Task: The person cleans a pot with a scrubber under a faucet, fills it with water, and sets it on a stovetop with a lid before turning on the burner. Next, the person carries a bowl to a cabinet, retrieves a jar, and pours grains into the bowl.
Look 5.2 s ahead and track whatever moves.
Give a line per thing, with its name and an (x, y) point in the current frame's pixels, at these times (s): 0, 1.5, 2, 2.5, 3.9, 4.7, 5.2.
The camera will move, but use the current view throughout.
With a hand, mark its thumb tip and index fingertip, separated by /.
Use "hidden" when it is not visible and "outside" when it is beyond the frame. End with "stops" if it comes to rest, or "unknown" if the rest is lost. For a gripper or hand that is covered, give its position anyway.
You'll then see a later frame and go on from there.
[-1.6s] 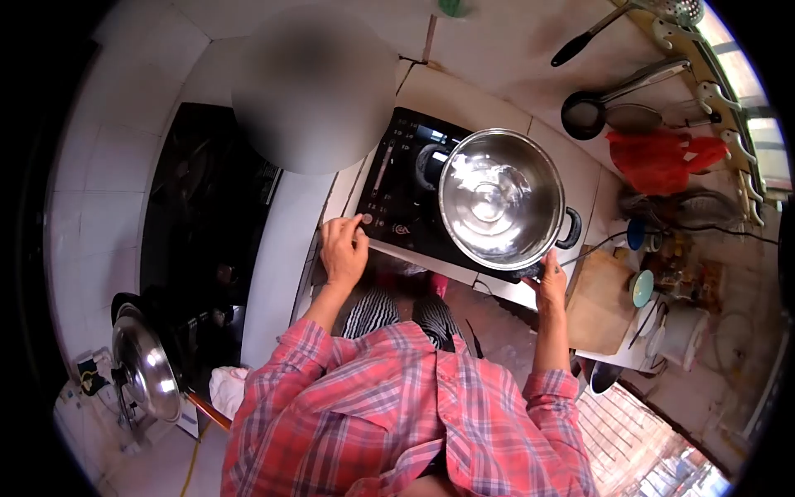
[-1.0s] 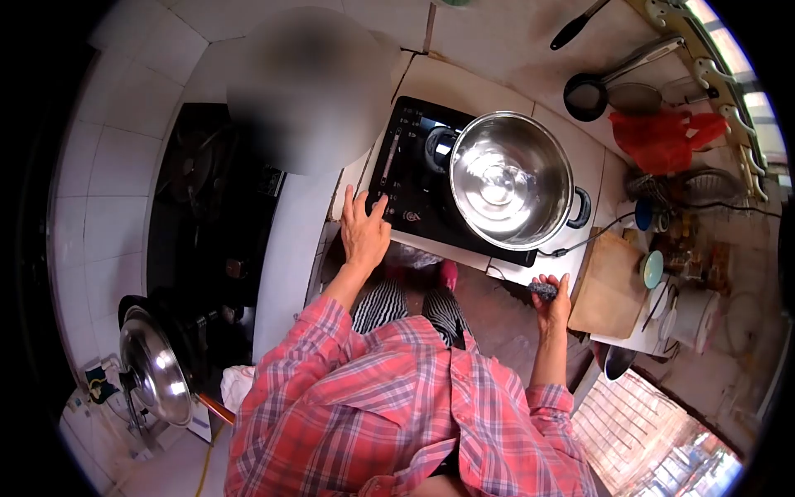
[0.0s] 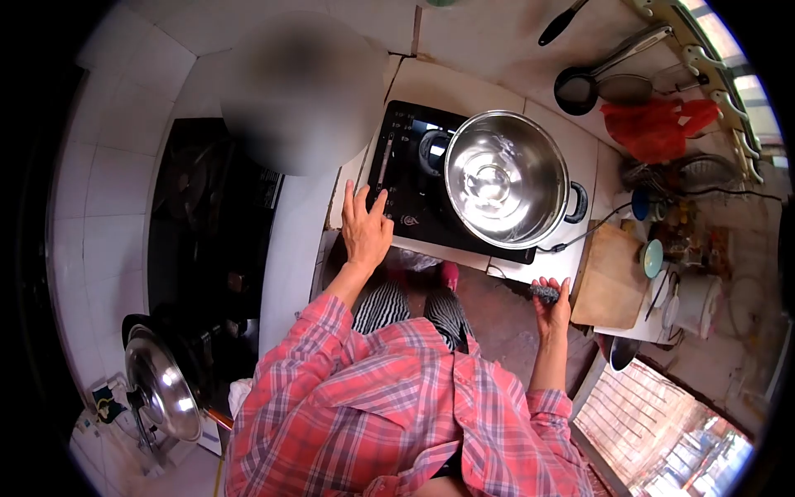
gray mesh scrubber: (544, 293) (213, 384) (228, 466) (195, 434) stops
white and pink dishcloth: (240, 395) (240, 395) (240, 395) (240, 395) (377, 402) (397, 273) (399, 124)
left hand: (382, 218)/(384, 195) (221, 435)/(212, 442) (232, 491)/(233, 489) (195, 452)/(200, 455) (351, 442)/(355, 418) (421, 300)/(423, 270) (375, 146)/(374, 127)
right hand: (569, 280)/(550, 281) (202, 425)/(190, 404) (222, 490)/(222, 480) (197, 444)/(192, 424) (367, 415)/(351, 420) (418, 277)/(411, 270) (382, 144)/(391, 120)

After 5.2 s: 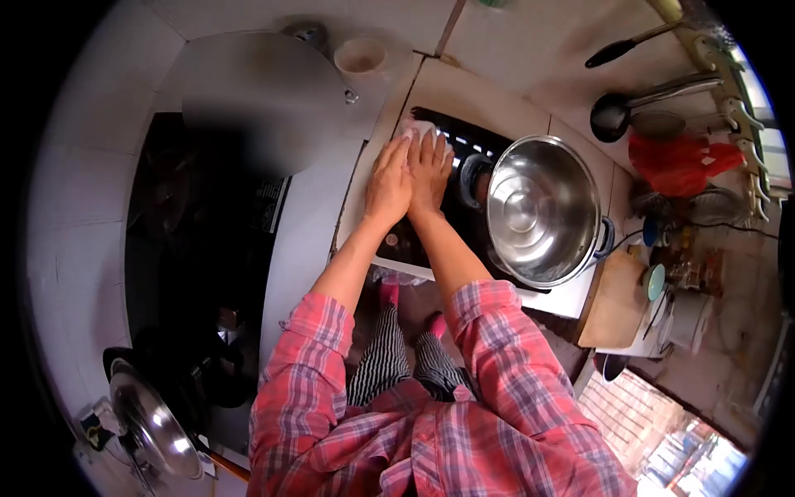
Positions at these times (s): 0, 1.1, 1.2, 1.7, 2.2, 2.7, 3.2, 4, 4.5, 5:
white and pink dishcloth: (420, 134) (395, 153) (390, 195) (444, 248) (358, 387) (284, 444) (303, 448) (565, 250) (543, 192) (548, 191)
glass pot lid with black knob: (300, 452) (300, 452) (300, 452) (300, 452) (300, 452) (296, 455) (308, 442) (569, 275) (550, 220) (552, 216)
left hand: (401, 163)/(400, 139) (392, 179)/(396, 159) (390, 230)/(390, 208) (451, 312)/(460, 286) (357, 454)/(354, 443) (304, 474)/(303, 472) (321, 480)/(318, 474) (596, 332)/(595, 312) (575, 252)/(569, 231) (560, 244)/(557, 220)
right hand: (404, 159)/(417, 131) (395, 182)/(400, 156) (393, 230)/(396, 204) (433, 297)/(444, 257) (345, 448)/(350, 433) (300, 486)/(281, 484) (311, 481)/(301, 475) (593, 307)/(613, 279) (571, 228)/(582, 196) (562, 224)/(582, 192)

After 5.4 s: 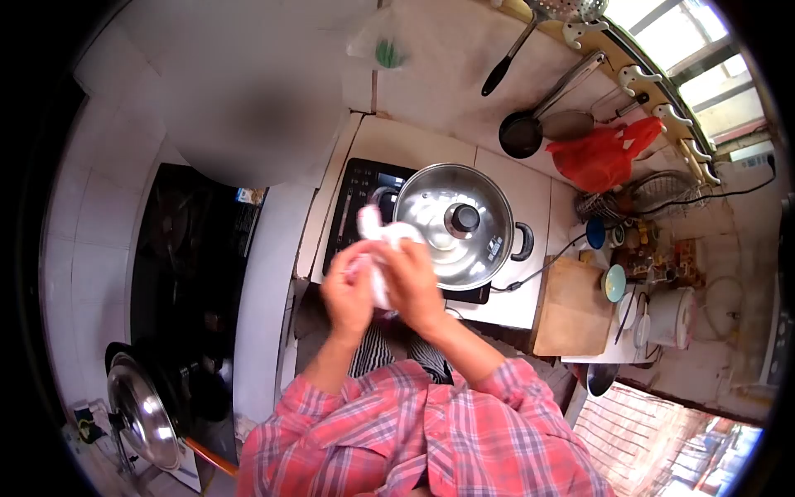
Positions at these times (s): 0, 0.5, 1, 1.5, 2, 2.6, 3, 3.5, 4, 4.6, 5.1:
white and pink dishcloth: (384, 246) (348, 222) (504, 339) (679, 371) (738, 296) (736, 229) (735, 223) (715, 263) (686, 308) (579, 354) (527, 348)
left hand: (368, 258)/(368, 242) (343, 250)/(344, 242) (499, 311)/(500, 304) (677, 377)/(681, 370) (740, 289)/(734, 282) (735, 178)/(748, 176) (736, 173)/(745, 171) (733, 175)/(742, 171) (690, 317)/(692, 304) (558, 388)/(552, 375) (527, 381)/(519, 372)
right hand: (386, 265)/(381, 243) (349, 257)/(354, 240) (528, 322)/(517, 330) (685, 371)/(682, 359) (742, 295)/(740, 287) (739, 198)/(748, 184) (737, 189)/(747, 173) (736, 193)/(748, 177) (699, 296)/(692, 290) (588, 354)/(594, 341) (537, 355)/(538, 341)

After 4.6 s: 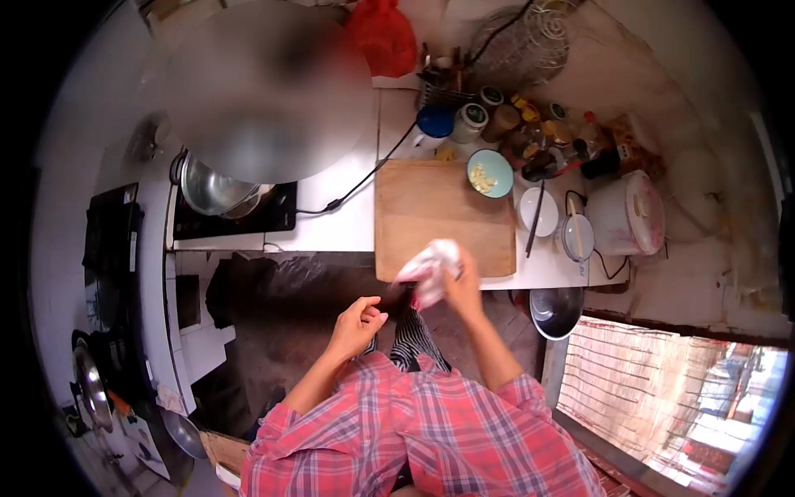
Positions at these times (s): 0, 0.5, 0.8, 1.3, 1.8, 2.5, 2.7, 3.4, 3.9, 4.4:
white and pink dishcloth: (430, 270) (358, 273) (342, 272) (175, 216) (181, 205) (196, 221) (196, 219) (193, 221) (190, 227) (190, 230)
left hand: (385, 315)/(378, 299) (333, 307)/(329, 298) (249, 288)/(245, 281) (161, 234)/(162, 218) (175, 210)/(176, 214) (169, 239)/(169, 225) (173, 241)/(173, 226) (175, 230)/(175, 216) (174, 230)/(175, 217) (176, 206)/(176, 190)
right hand: (444, 268)/(454, 248) (373, 279)/(373, 262) (342, 252)/(340, 249) (178, 232)/(186, 209) (178, 210)/(183, 192) (201, 233)/(194, 203) (200, 232)/(195, 201) (197, 234)/(192, 203) (193, 240)/(188, 210) (193, 242)/(188, 214)

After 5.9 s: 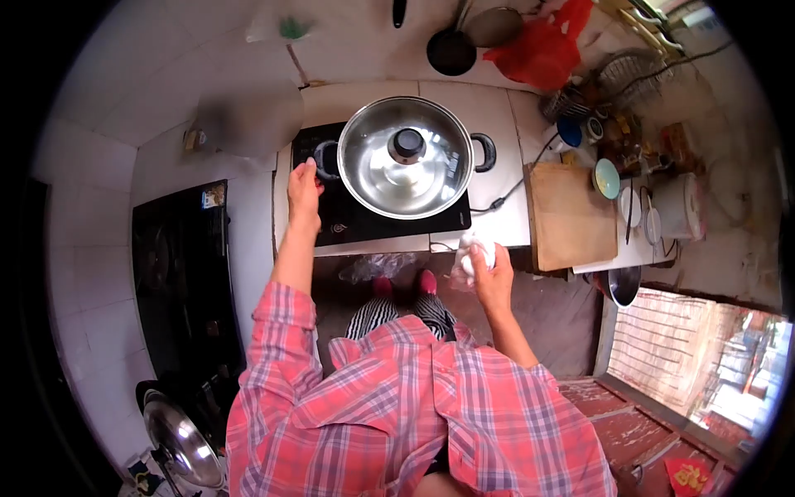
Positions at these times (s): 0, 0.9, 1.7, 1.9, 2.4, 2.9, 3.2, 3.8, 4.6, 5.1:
white and pink dishcloth: (473, 258) (546, 273) (432, 389) (354, 439) outside outside outside (333, 482) (254, 433) (265, 398)
left hand: (311, 162)/(309, 164) (493, 257)/(493, 251) (413, 306)/(425, 291) (348, 378)/(358, 364) (323, 483)/(326, 478) (349, 483)/(345, 477) (370, 473)/(345, 466) (344, 443)/(343, 440) (297, 413)/(277, 413) (294, 394)/(273, 392)
right hand: (473, 249)/(478, 241) (512, 243)/(508, 233) (430, 313)/(423, 305) (378, 362)/(370, 337) (331, 434)/(342, 423) (349, 460)/(334, 454) (355, 451)/(348, 448) (351, 413)/(342, 409) (289, 388)/(269, 385) (310, 388)/(298, 380)

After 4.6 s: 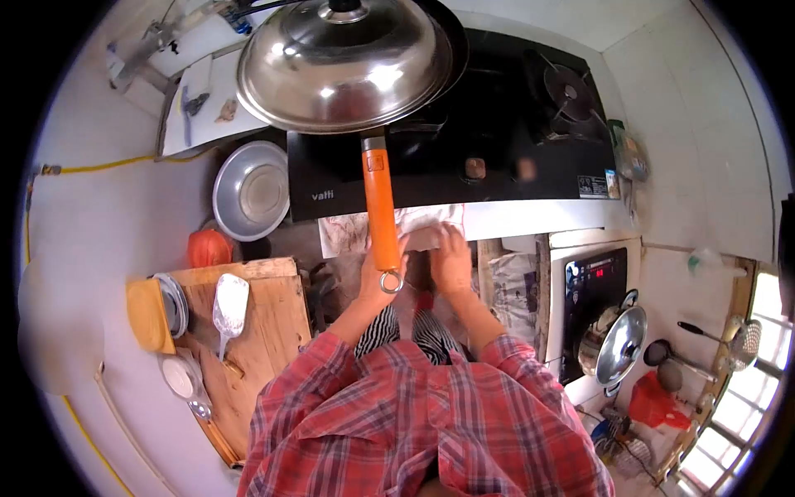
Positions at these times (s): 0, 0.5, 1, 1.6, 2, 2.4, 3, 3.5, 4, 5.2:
white and pink dishcloth: (422, 227) (464, 244) (485, 358) hidden hidden hidden hidden hidden hidden hidden
left hand: (403, 262)/(401, 234) (413, 248)/(417, 222) (492, 408)/(486, 405) (500, 489)/(490, 484) (531, 478)/(526, 474) (539, 477)/(537, 475) (530, 494)/(531, 492) (541, 477)/(548, 470) (542, 489)/(548, 484) outside/(530, 489)
right hand: (435, 251)/(441, 226) (443, 282)/(451, 266) (505, 437)/(487, 439) outside outside outside outside outside outside outside

